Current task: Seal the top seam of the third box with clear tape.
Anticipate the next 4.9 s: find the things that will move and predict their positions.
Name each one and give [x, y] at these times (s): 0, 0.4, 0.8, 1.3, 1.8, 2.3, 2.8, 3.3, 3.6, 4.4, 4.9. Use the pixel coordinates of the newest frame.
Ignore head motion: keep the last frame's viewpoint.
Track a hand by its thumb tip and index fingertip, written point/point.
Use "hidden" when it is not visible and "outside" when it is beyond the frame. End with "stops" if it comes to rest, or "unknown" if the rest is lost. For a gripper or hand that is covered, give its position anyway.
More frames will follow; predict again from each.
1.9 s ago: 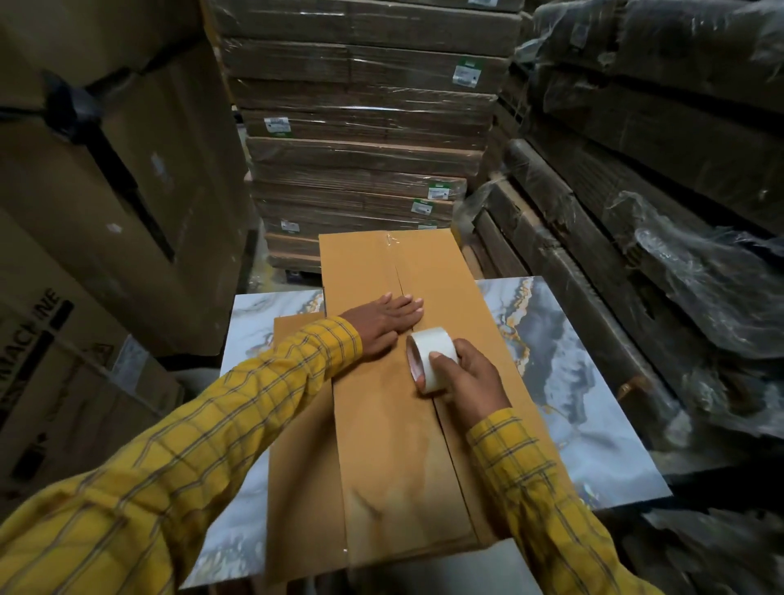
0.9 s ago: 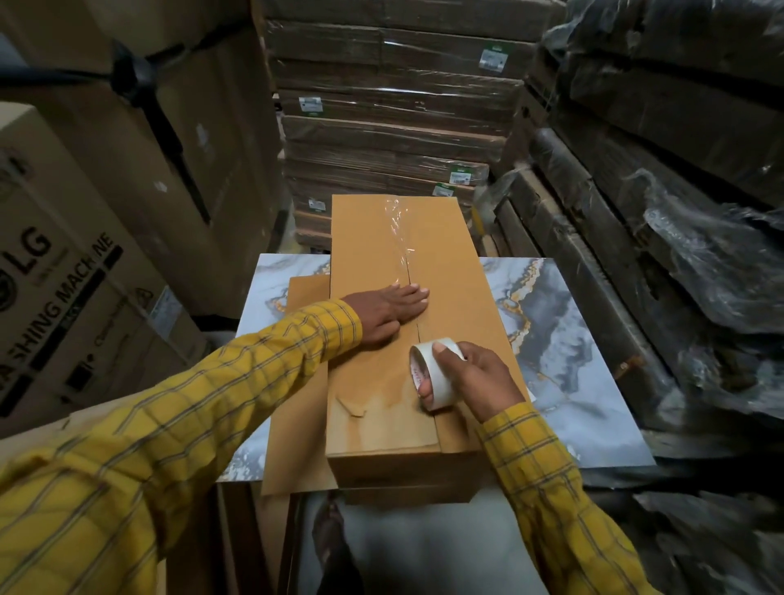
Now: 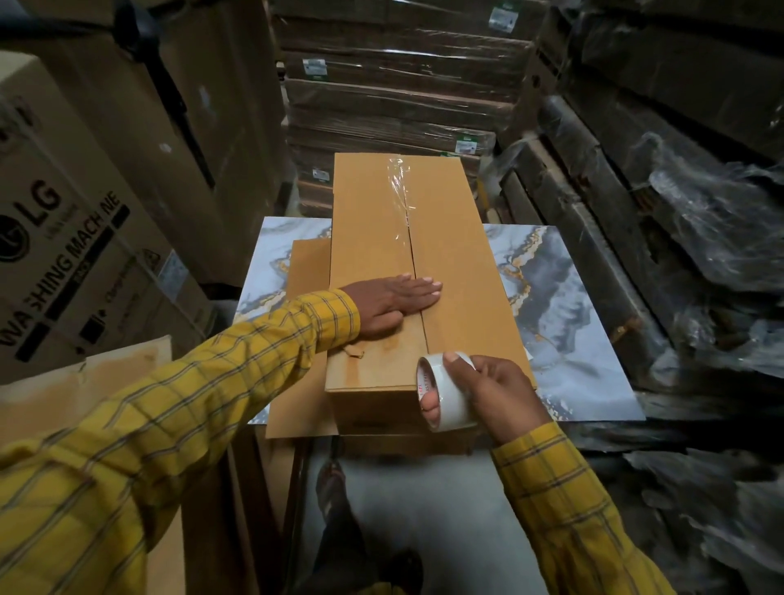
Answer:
brown cardboard box: [414, 282] [415, 281] [412, 267] [402, 224] [404, 225] [403, 221] [402, 218] [407, 226] stops
roll of clear tape: [446, 391] [433, 432] [422, 400] [418, 326] [423, 326] [422, 332] [419, 334] [418, 337] stops
small cutter blade: hidden hidden hidden [522, 346] [522, 346] [522, 346] [522, 346] [522, 346] [520, 338] [513, 316] [424, 287]
left hand: [411, 313]/[433, 293] [411, 314]/[434, 292] [416, 312]/[441, 291] [426, 285]/[429, 247] [427, 282]/[429, 247] [427, 284]/[425, 248] [426, 281]/[426, 247] [432, 280]/[423, 247] [428, 300]/[410, 269] [426, 313]/[412, 308] [417, 315]/[414, 318]
right hand: [446, 352]/[431, 384] [433, 401]/[423, 423] [418, 362]/[411, 389] [414, 298]/[410, 311] [416, 316]/[420, 318] [408, 328]/[420, 326] [405, 330]/[416, 323] [466, 340]/[466, 339] [522, 341]/[523, 338] [514, 327]/[516, 324] [440, 287]/[433, 282]

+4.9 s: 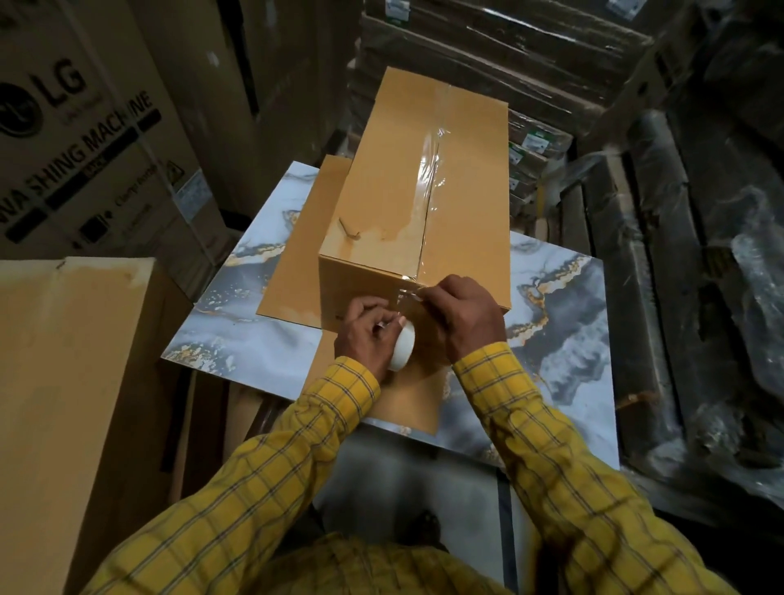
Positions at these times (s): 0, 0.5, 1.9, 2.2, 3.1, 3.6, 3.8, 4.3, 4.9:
brown cardboard box: [423, 221] [423, 221] [419, 212] [415, 208] [413, 203] [418, 206] [420, 209] [419, 197] [419, 197]
roll of clear tape: [398, 343] [392, 358] [392, 227] [394, 232] [379, 207] [377, 206] [376, 209] [372, 219] [353, 226]
small cutter blade: [414, 294] [451, 354] [483, 387] stops
left hand: [401, 320]/[397, 322] [395, 333]/[393, 333] [381, 178]/[385, 189] [381, 181]/[384, 191] [367, 156]/[365, 163] [370, 153]/[367, 163] [370, 153]/[369, 166] [346, 170]/[348, 182] [320, 189]/[320, 204]
right hand: [431, 300]/[427, 291] [466, 360]/[466, 357] [411, 301]/[444, 237] [396, 276]/[443, 238] [349, 260]/[424, 241] [378, 269]/[428, 252] [391, 299]/[425, 240] [375, 207]/[368, 212] [355, 204]/[353, 218]

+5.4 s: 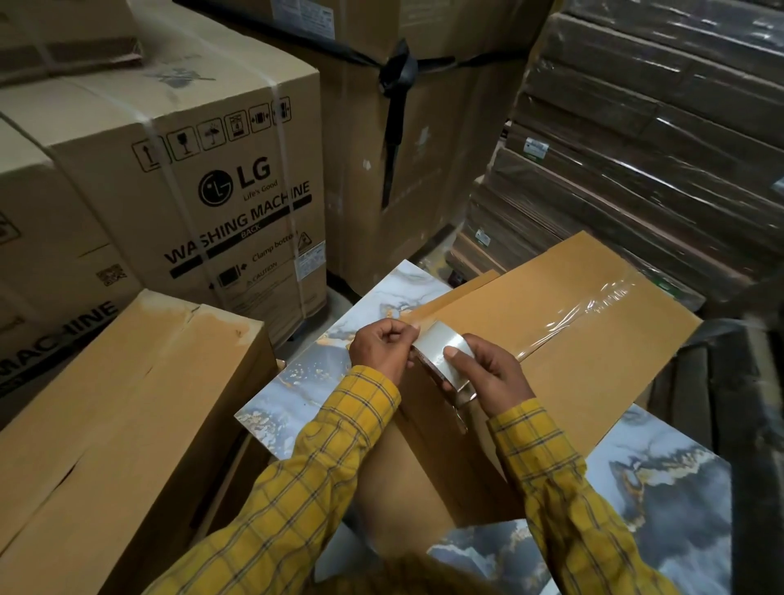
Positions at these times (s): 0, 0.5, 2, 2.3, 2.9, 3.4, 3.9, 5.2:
brown cardboard box: [527, 358] [527, 358] [527, 358] [527, 358] [527, 358] [527, 358] [527, 358] [510, 365]
roll of clear tape: [443, 356] [441, 353] [426, 340] [432, 363] [450, 387] [466, 407] [492, 447] [501, 512]
left hand: [416, 324]/[414, 334] [407, 320]/[409, 327] [405, 307]/[404, 306] [402, 299]/[399, 303] [403, 304]/[400, 303] [405, 317]/[399, 304] [410, 322]/[396, 305] [410, 319]/[385, 283]
right hand: [448, 349]/[442, 362] [443, 345]/[452, 355] [442, 334]/[442, 344] [434, 330]/[433, 349] [456, 363]/[453, 380] [466, 391]/[465, 396] [490, 422]/[497, 445] [492, 505]/[514, 449]

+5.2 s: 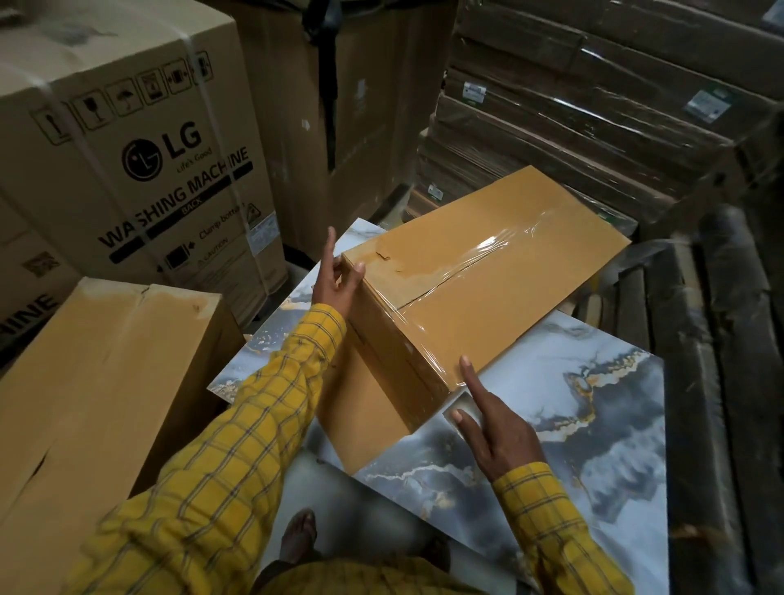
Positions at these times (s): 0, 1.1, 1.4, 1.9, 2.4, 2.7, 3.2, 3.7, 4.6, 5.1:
brown cardboard box: [459, 288] [464, 287] [458, 289] [452, 284] [457, 277] [457, 275] [449, 261] [460, 263] stops
roll of clear tape: [463, 412] [456, 414] [452, 415] [446, 413] [455, 414] [460, 411] [421, 381] [424, 380] [431, 395] [439, 388]
left hand: [364, 262]/[334, 231] [368, 260]/[370, 238] [396, 321]/[418, 280] [409, 342]/[441, 318] [455, 400]/[495, 368] [446, 385]/[483, 363] [420, 337]/[450, 331] [407, 356]/[394, 329] [433, 383]/[417, 371] [442, 378]/[428, 370]
right hand: [455, 409]/[468, 358] [457, 403]/[450, 364] [454, 402]/[447, 364] [452, 400]/[450, 361] [458, 400]/[471, 370] [455, 395]/[490, 381] [425, 373]/[424, 387] [421, 369]/[434, 386] [412, 341]/[415, 322] [517, 387]/[517, 378]

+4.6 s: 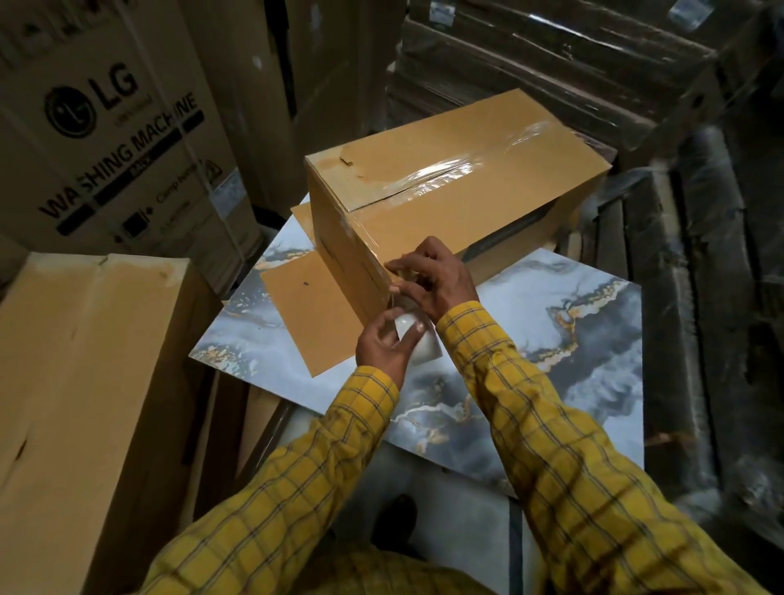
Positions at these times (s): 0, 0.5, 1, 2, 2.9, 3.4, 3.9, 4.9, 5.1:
brown cardboard box: [435, 202] [435, 202] [435, 202] [435, 202] [435, 202] [430, 192] [425, 180] [431, 178] [444, 192]
roll of clear tape: [416, 337] [424, 330] [425, 333] [410, 353] [446, 323] [426, 215] [426, 213] [431, 216] [431, 199]
small cutter blade: [507, 415] [507, 415] [505, 404] [414, 298] [469, 382] stops
left hand: [417, 326]/[401, 315] [426, 320]/[412, 313] [416, 317]/[411, 310] [400, 321]/[404, 325] [455, 275]/[457, 279] [421, 176]/[427, 185] [425, 177]/[427, 181] [431, 178]/[434, 184] [437, 154]/[440, 164]
right hand: [392, 285]/[394, 265] [501, 322]/[502, 314] [499, 413]/[508, 417] [440, 303]/[425, 295] [466, 394]/[476, 399] unknown

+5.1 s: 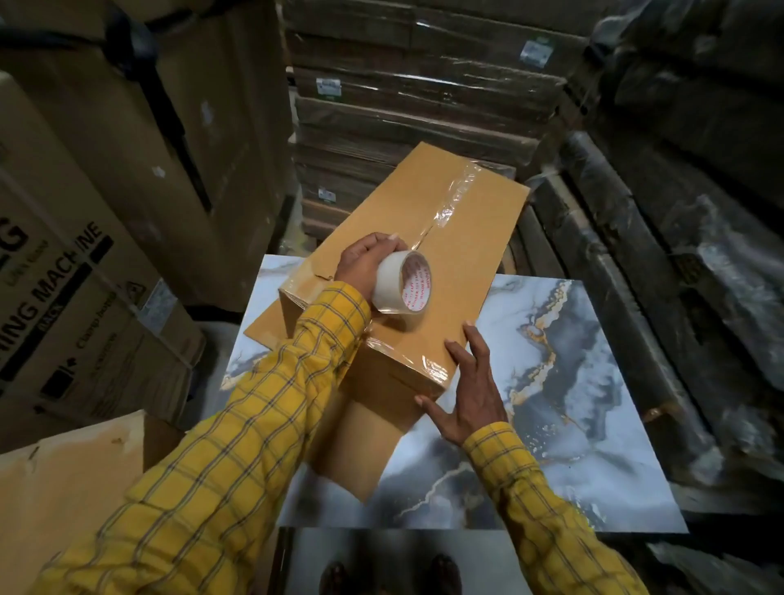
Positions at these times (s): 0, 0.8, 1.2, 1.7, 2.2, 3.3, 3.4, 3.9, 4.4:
brown cardboard box: [410, 270] [405, 298] [403, 363] [418, 464] [416, 451] [407, 323] stops
roll of clear tape: [403, 283] [356, 297] [350, 376] [351, 485] [420, 381] [394, 235] [390, 232] [397, 223] [386, 216]
left hand: [396, 241]/[402, 249] [357, 256]/[357, 269] [340, 327]/[346, 333] [336, 424]/[349, 440] [416, 334]/[420, 339] [368, 216]/[365, 234] [366, 216]/[364, 230] [324, 206]/[326, 216] [328, 218]/[329, 225]
right hand: [417, 396]/[448, 341] [450, 303]/[471, 279] [450, 361]/[467, 323] [466, 454]/[482, 401] [462, 436]/[475, 394] [393, 229]/[401, 231] [390, 225]/[399, 228] [379, 204]/[392, 209] [370, 199]/[380, 200]

